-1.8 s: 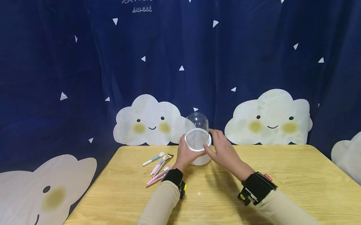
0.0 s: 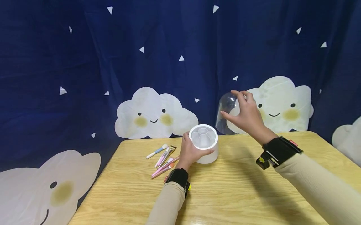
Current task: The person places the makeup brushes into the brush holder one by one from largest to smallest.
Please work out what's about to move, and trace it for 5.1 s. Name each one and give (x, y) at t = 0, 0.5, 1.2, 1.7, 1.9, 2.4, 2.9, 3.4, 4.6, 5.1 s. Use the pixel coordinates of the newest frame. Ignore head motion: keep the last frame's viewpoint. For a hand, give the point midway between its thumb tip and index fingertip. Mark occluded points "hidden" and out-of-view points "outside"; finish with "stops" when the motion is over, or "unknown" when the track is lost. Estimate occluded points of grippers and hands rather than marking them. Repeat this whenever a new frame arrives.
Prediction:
clear dome lid: (228, 114) (241, 137) (241, 139) (245, 137) stops
gold flat makeup brush: (168, 154) (168, 154) (168, 154) (168, 154) (168, 154) (168, 154) (168, 154) (168, 154) (169, 153) (174, 142)
left hand: (203, 140) (203, 141) (203, 140) (203, 140) (203, 140) (205, 140) (208, 139) (201, 142) (168, 160) (174, 147)
right hand: (228, 103) (240, 126) (238, 126) (222, 131) (217, 136) (216, 138) (220, 137) stops

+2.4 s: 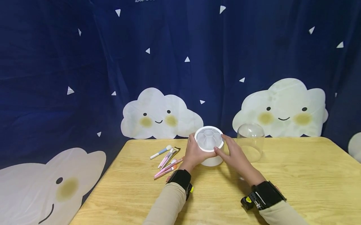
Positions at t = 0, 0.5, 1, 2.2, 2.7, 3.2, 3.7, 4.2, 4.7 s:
gold flat makeup brush: (172, 155) (172, 155) (172, 155) (173, 154) (178, 143) (190, 132) (212, 128) (225, 132) (233, 130)
left hand: (209, 142) (212, 141) (205, 144) (171, 161) (178, 149) (192, 137) (213, 136) (223, 138) (211, 137)
right hand: (220, 141) (225, 140) (225, 140) (226, 140) (226, 140) (226, 139) (224, 132) (226, 133) (234, 129)

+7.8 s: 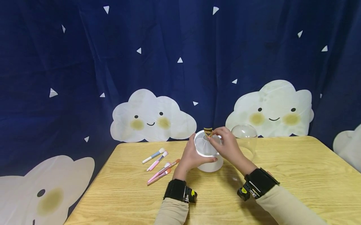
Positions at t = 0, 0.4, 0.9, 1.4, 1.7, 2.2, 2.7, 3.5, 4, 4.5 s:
left hand: (207, 144) (206, 145) (206, 145) (207, 145) (206, 145) (205, 144) (192, 139) (157, 161) (152, 163) (155, 151)
right hand: (211, 137) (211, 140) (210, 140) (212, 141) (215, 141) (216, 141) (217, 142) (218, 141) stops

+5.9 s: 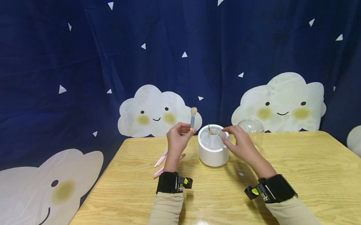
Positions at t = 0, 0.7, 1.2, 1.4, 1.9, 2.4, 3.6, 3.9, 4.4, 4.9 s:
blue and white makeup brush: (192, 123) (217, 127) (221, 128) (223, 127) (231, 124) (231, 127) (223, 134) (222, 135) (220, 138) (220, 139)
left hand: (195, 128) (217, 133) (221, 135) (221, 133) (207, 131) (213, 140) stops
right hand: (224, 135) (222, 129) (225, 128) (226, 127) (234, 123) (234, 125) (225, 132) (225, 135) (224, 138) (224, 139)

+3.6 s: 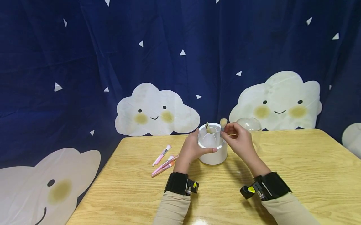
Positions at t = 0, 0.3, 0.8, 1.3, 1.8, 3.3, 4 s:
blue and white makeup brush: (222, 132) (220, 133) (218, 136) (218, 137) (218, 139) (221, 138) (221, 138)
right hand: (224, 131) (223, 133) (222, 136) (222, 138) (221, 138) (225, 135) (228, 130)

